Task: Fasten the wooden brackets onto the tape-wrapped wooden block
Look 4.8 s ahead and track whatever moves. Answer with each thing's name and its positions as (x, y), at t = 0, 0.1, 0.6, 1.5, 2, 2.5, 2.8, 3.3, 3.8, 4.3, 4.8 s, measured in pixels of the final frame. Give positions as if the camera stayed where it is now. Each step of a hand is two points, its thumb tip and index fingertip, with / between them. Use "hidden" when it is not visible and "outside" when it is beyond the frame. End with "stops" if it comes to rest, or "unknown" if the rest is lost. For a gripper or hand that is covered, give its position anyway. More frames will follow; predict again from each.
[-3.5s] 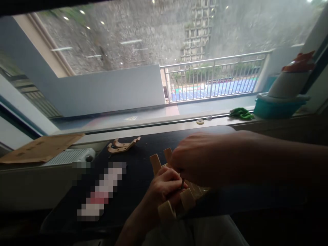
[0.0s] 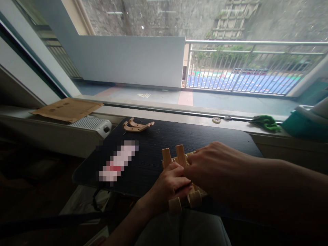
tape-wrapped wooden block with brackets: (192, 180) (192, 181) (191, 188) (192, 182) (193, 183) (193, 184) (193, 187) (193, 186) (192, 181) stops
right hand: (200, 187)/(196, 186) (200, 190)/(199, 187) (195, 188)/(191, 189) (201, 180)/(202, 183) (200, 183)/(202, 184) (201, 183)/(201, 185) (199, 184)/(196, 187) (198, 183)/(199, 186) (201, 185)/(200, 184) (204, 179)/(205, 183) (200, 181)/(201, 183)

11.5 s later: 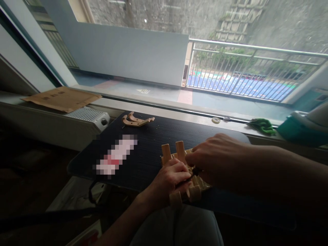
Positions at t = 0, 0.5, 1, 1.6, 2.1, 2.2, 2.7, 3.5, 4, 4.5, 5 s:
black-handled screwdriver: (196, 171) (194, 172) (194, 174) (195, 176) (194, 178) (193, 179) hidden hidden (195, 175) hidden hidden
right hand: (205, 173)/(203, 176) (204, 174)/(208, 178) (195, 183)/(199, 182) (202, 185)/(201, 183) (204, 188)/(208, 188) (205, 186)/(208, 187) (198, 181)/(201, 184) (203, 182)/(203, 185) (201, 172)/(202, 176) (200, 179)/(205, 188) (198, 180)/(205, 186)

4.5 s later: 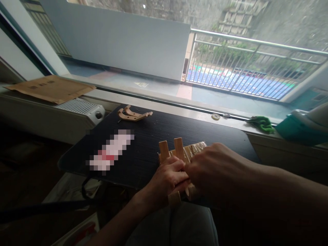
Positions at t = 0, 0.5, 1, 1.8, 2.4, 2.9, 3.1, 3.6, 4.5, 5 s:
black-handled screwdriver: hidden hidden hidden (194, 176) (202, 168) (222, 160) (216, 159) (210, 162) (208, 215) (204, 201)
left hand: (192, 181)/(189, 185) (192, 181)/(191, 185) (192, 181)/(189, 188) (191, 181)/(191, 185) (191, 181)/(193, 182) (163, 168)/(174, 159) (154, 167)/(154, 156) (170, 165)/(159, 142) (181, 184)/(169, 162) (183, 188)/(170, 162)
right hand: (199, 179)/(205, 188) (198, 180)/(205, 187) (199, 177)/(200, 187) (198, 179)/(206, 186) (202, 169)/(210, 177) (220, 163)/(217, 157) (218, 160)/(215, 157) (213, 167)/(209, 159) (212, 229)/(207, 205) (207, 210)/(201, 189)

